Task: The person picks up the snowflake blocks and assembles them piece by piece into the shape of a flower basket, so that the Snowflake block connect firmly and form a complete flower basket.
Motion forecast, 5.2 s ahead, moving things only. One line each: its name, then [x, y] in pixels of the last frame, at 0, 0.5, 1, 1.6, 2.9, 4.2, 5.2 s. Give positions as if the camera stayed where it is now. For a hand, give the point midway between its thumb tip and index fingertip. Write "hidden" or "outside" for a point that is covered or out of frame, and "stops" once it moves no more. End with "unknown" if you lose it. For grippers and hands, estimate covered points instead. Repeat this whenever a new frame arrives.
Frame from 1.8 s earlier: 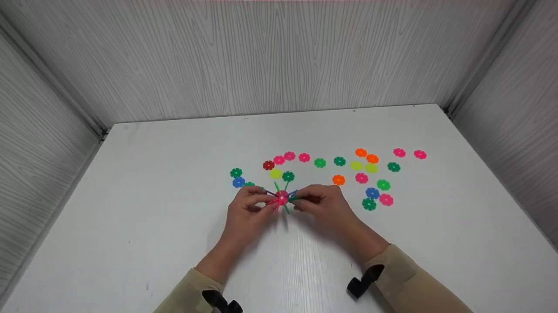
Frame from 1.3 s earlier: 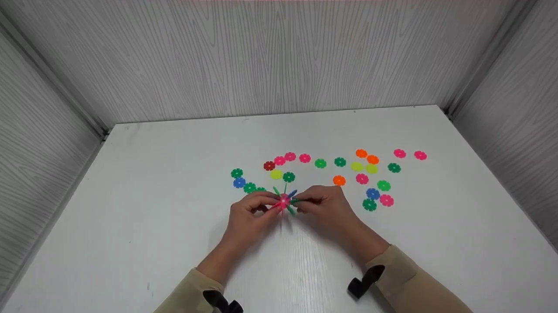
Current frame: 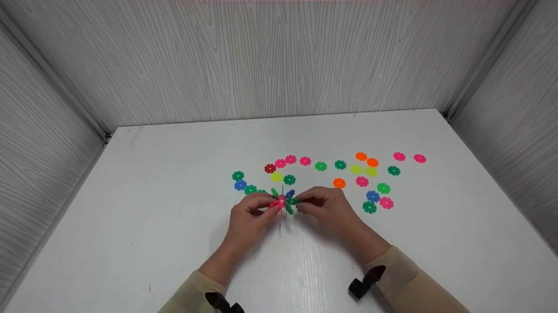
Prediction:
multicolored snowflake block assembly: [282, 201] [283, 200] [279, 202] [276, 207] [277, 213] [274, 210] [272, 209]
orange snowflake block: [339, 183] [339, 183] [337, 185] [324, 188] [289, 201] [282, 194] [272, 192]
pink snowflake block: [362, 182] [362, 182] [362, 182] [362, 182] [362, 182] [362, 182] [348, 184]
right hand: [292, 197] [334, 172] [331, 178] [315, 182] [287, 196] [344, 172] [339, 179]

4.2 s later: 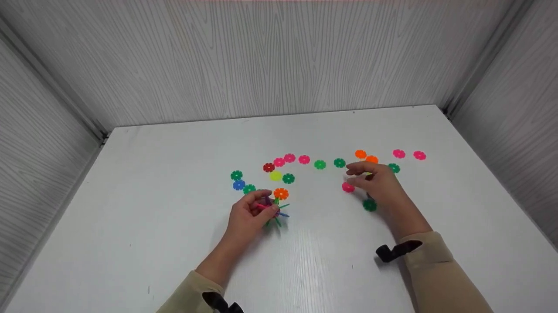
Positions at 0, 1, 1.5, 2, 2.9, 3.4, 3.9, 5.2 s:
orange snowflake block: [281, 193] [271, 192] [270, 195] [271, 197] [276, 199] [278, 200] [266, 196] [256, 193]
pink snowflake block: [348, 187] [347, 184] [320, 186] [297, 193] [288, 200] [290, 202] [279, 193] [269, 187]
right hand: [343, 170] [338, 177] [314, 182] [294, 188] [285, 194] [284, 197] [324, 171] [363, 199]

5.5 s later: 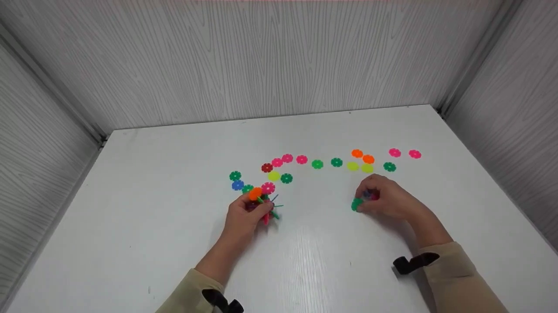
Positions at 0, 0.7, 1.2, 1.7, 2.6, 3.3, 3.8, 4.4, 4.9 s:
orange snowflake block: [255, 194] [253, 197] [257, 200] [259, 202] [260, 209] [254, 207] stops
pink snowflake block: [268, 188] [266, 189] [271, 193] [272, 195] [271, 200] [262, 197] stops
dark green snowflake block: [357, 204] [291, 193] [284, 194] [283, 199] [283, 201] [275, 194] stops
blue snowflake block: [366, 191] [366, 191] [366, 191] [366, 191] [366, 191] [363, 190] [356, 188] [304, 191] [286, 196]
right hand: [353, 199] [292, 186] [284, 188] [281, 194] [284, 189] [358, 179] [349, 183] [299, 186] [282, 193]

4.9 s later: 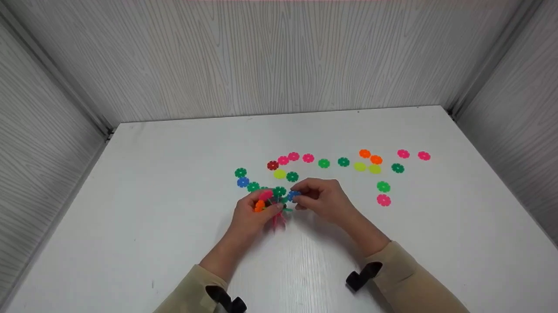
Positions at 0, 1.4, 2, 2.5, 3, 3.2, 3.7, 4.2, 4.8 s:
orange snowflake block: [260, 206] [262, 208] [274, 228] [272, 225] [271, 225] [271, 225] [272, 225] [270, 227] [272, 231]
pink snowflake block: [266, 195] [270, 197] [272, 209] [266, 206] [266, 207] [265, 207] [266, 207] [263, 208] [267, 212]
dark green snowflake block: [279, 191] [284, 197] [280, 199] [274, 198] [274, 197] [274, 198] [274, 198] [270, 200] [274, 204]
light green snowflake block: [384, 186] [384, 186] [384, 186] [384, 186] [384, 186] [383, 187] [373, 188] [315, 190] [294, 196]
right hand: [288, 192] [286, 196] [291, 191] [348, 166] [381, 176] [379, 179] [369, 180] [312, 181] [293, 191]

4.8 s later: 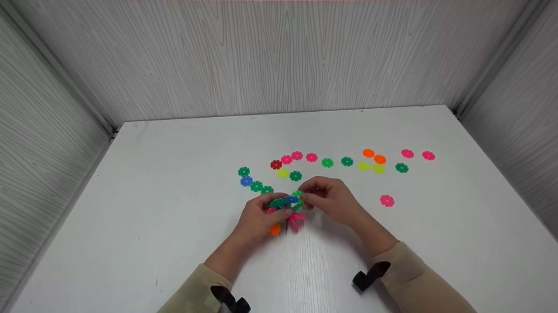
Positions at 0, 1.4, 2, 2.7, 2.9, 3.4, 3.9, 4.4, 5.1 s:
pink snowflake block: [270, 211] hidden hidden [272, 226] [272, 225] [270, 225] [272, 225] stops
dark green snowflake block: [277, 203] [271, 207] [270, 206] [266, 207] [266, 206] [265, 206] [266, 206] [264, 207] hidden
blue snowflake block: [291, 200] [283, 199] [282, 200] [276, 197] [275, 196] [274, 196] [275, 196] [270, 197] [272, 200]
light green snowflake block: [297, 196] [297, 199] [294, 200] [290, 194] [289, 193] [288, 191] [289, 192] [282, 189] [285, 193]
pink snowflake block: [387, 201] [387, 201] [387, 201] [387, 201] [387, 201] [387, 200] [373, 193] [307, 191] [296, 199]
right hand: [296, 190] [294, 192] [292, 192] [361, 173] [380, 181] [380, 192] [367, 188] [305, 185] [293, 192]

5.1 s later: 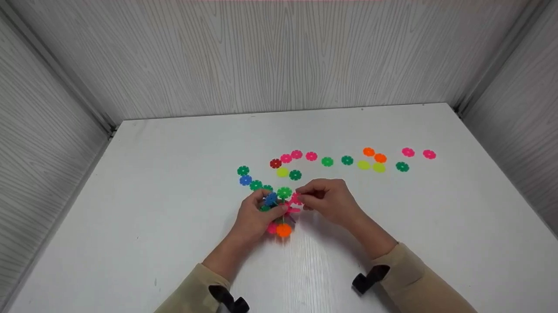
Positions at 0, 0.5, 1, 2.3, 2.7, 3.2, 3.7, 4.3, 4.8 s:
orange snowflake block: [283, 230] [286, 229] [303, 233] [300, 223] [301, 218] [300, 219] [301, 217] [302, 219] [300, 222]
pink snowflake block: [272, 229] [274, 227] [291, 236] [288, 230] [290, 227] [291, 229] [292, 227] [291, 230] [290, 233]
blue snowflake block: [271, 199] [272, 199] [273, 211] [267, 206] hidden hidden hidden hidden hidden
light green snowflake block: [284, 193] [284, 192] [282, 200] [273, 196] [270, 196] [268, 200] stops
pink snowflake block: [296, 199] [295, 198] [295, 199] [287, 192] [283, 189] [280, 191] stops
dark green snowflake block: [295, 175] [295, 175] [295, 175] [301, 182] [307, 187] [297, 190] [298, 191] [294, 193] [294, 196]
right hand: [293, 191] [293, 190] [295, 189] [294, 180] [301, 182] [292, 185] [292, 186] [290, 188] [287, 190]

